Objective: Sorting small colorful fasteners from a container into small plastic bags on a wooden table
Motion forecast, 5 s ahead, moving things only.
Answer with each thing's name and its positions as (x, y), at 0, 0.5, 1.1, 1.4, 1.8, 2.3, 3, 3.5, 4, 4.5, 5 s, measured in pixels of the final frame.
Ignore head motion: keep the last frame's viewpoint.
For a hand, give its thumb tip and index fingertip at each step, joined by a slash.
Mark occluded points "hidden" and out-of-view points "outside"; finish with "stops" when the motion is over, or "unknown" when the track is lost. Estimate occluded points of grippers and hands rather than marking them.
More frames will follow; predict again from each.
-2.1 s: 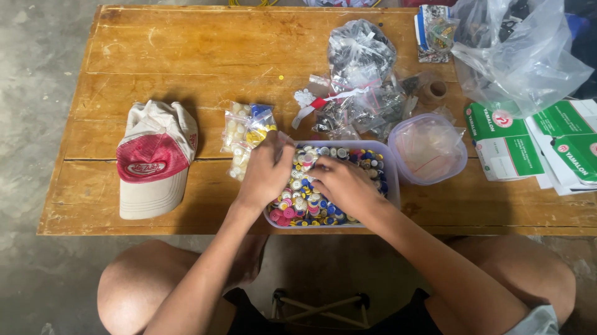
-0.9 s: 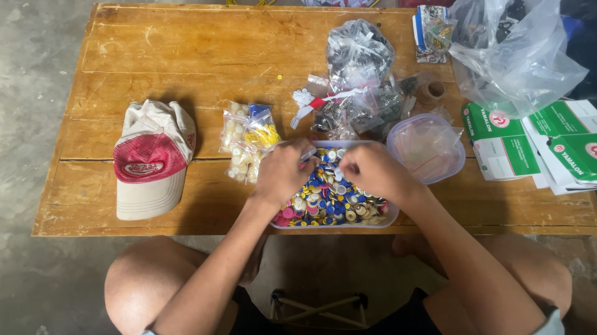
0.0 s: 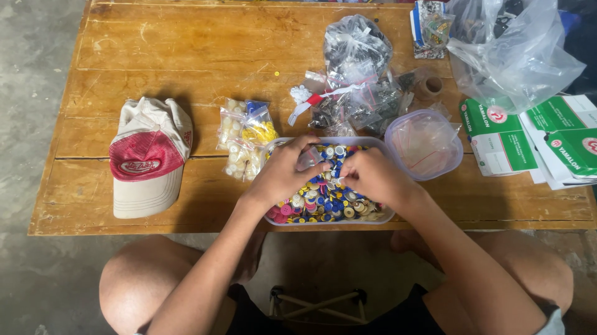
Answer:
small clear zip bag: (309, 158) (323, 161) (312, 159) (279, 133) (286, 134) (282, 135) (291, 135) (319, 151) (315, 148) (311, 146) (321, 150)
left hand: (325, 165)/(319, 143) (331, 178)/(334, 138) (335, 164)/(323, 138) (287, 116)/(294, 125) (302, 137)/(287, 131) (294, 113)/(300, 127) (303, 144)/(290, 134) (335, 162)/(329, 145) (332, 161)/(314, 141) (330, 154)/(309, 138) (333, 162)/(327, 138)
right hand: (345, 180)/(341, 179) (338, 156)/(333, 152) (328, 158)/(319, 142) (321, 185)/(311, 181) (331, 179)/(324, 173) (322, 197)/(311, 191) (344, 155)/(342, 156) (334, 144)/(330, 141) (371, 195)/(375, 196) (367, 191)/(373, 191) (346, 146)/(342, 142)

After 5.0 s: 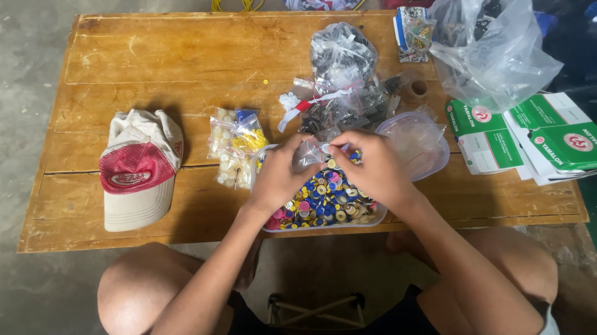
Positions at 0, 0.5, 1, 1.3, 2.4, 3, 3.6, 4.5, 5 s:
small clear zip bag: (309, 154) (296, 145) (296, 145) (303, 151) (318, 149) (304, 148) (306, 154) (308, 152) (295, 162)
white round fastener: hidden hidden hidden (331, 134) (320, 140) hidden hidden hidden hidden
left hand: (321, 166)/(315, 142) (314, 146)/(297, 123) (286, 126)/(304, 138) (302, 131)/(316, 143) (326, 166)/(321, 140) (321, 145)/(311, 153) (324, 148)/(328, 150) (326, 152)/(330, 147) (303, 160)/(298, 153)
right hand: (333, 149)/(329, 146) (344, 166)/(342, 164) (342, 161)/(345, 163) (336, 135)/(332, 132) (322, 141)/(316, 136) (336, 184)/(339, 179) (345, 127)/(335, 122) (323, 142)/(314, 137) (356, 178)/(359, 168)

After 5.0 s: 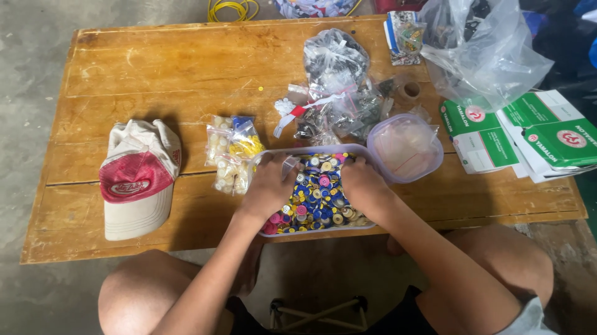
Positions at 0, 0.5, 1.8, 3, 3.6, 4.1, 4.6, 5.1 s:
small clear zip bag: (290, 166) (292, 164) (297, 175) (293, 167) (302, 161) (291, 151) (295, 167) (293, 159)
left hand: (298, 164)/(293, 157) (304, 169)/(300, 164) (306, 184)/(304, 178) (314, 170)/(318, 168) (317, 166)/(318, 151) (310, 149)/(310, 150) (303, 143)/(306, 145) (305, 141)/(310, 147)
right hand: (352, 180)/(355, 170) (326, 178)/(319, 174) (317, 196)/(316, 190) (303, 170)/(299, 165) (314, 157)/(309, 153) (342, 175)/(342, 170) (339, 180)/(340, 174) (340, 177)/(340, 176)

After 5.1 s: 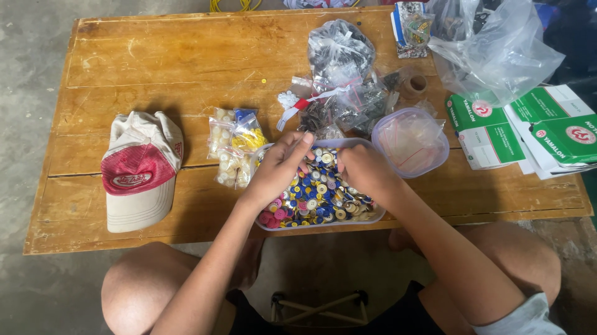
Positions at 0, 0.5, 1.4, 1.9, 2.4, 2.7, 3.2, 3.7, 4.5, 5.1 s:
small clear zip bag: (297, 154) (309, 153) (312, 157) (292, 146) (291, 156) (291, 155) (281, 149) (282, 157) (282, 153) (301, 184)
left hand: (309, 135)/(314, 142) (326, 158)/(314, 140) (328, 171)/(319, 142) (307, 140)/(297, 150) (301, 163)/(292, 160) (305, 160)/(297, 153) (293, 152)/(286, 145) (297, 162)/(286, 165) (298, 157)/(282, 156) (305, 207)/(300, 192)
right hand: (343, 173)/(343, 172) (337, 159)/(335, 152) (331, 150)/(327, 144) (354, 166)/(353, 161) (338, 169)/(334, 165) (329, 167)/(320, 162) (322, 179)/(316, 171) (341, 176)/(334, 172) (332, 190)/(326, 182) (340, 216)/(339, 216)

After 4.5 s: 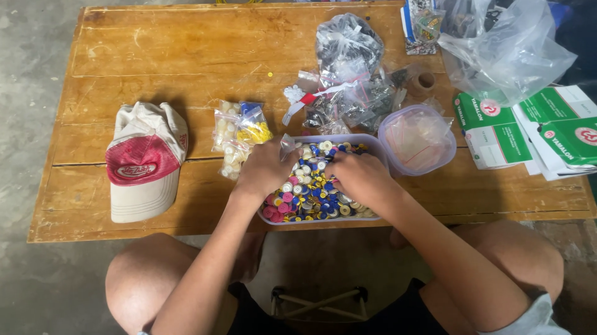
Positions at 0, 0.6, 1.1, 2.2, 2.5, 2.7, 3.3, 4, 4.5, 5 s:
small clear zip bag: (288, 147) (306, 178) (306, 163) (320, 153) (318, 159) (307, 144) (306, 163) (308, 166) (295, 151) (307, 187)
left hand: (304, 151)/(288, 150) (310, 202)/(305, 186) (303, 179)/(306, 163) (328, 142)/(329, 158) (325, 140)/(330, 155) (325, 135)/(325, 147) (323, 171)/(313, 166) (326, 182)/(317, 168) (314, 151)/(308, 155) (322, 188)/(312, 194)
right hand: (337, 185)/(331, 177) (344, 212)/(343, 211) (349, 186)/(347, 178) (332, 142)/(324, 137) (329, 144)/(321, 148) (340, 139)/(330, 131) (368, 174)/(366, 171) (335, 152)/(328, 150) (338, 183)/(343, 184) (322, 201)/(339, 212)

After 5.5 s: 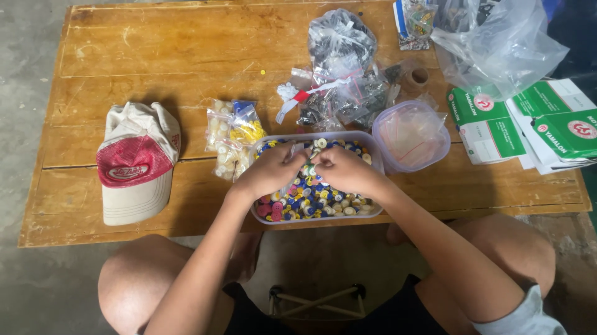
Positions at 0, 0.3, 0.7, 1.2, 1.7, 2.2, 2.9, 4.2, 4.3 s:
small clear zip bag: (294, 158) (287, 155) (287, 172) (294, 176) (297, 173) (290, 175) (286, 166) (293, 158) (293, 156)
left hand: (306, 150)/(300, 151) (303, 155)/(292, 164) (301, 175)/(285, 177) (307, 167)/(297, 169) (310, 146)/(306, 158) (301, 140)/(308, 160) (299, 131)/(301, 154) (303, 155)/(295, 162) (305, 152)/(304, 162)
right hand: (315, 166)/(312, 172) (334, 163)/(326, 161) (351, 177)/(358, 159) (348, 183)/(351, 176) (317, 176)/(327, 170) (329, 165)/(319, 158) (328, 170)/(310, 157) (340, 171)/(340, 157) (334, 167)/(332, 156)

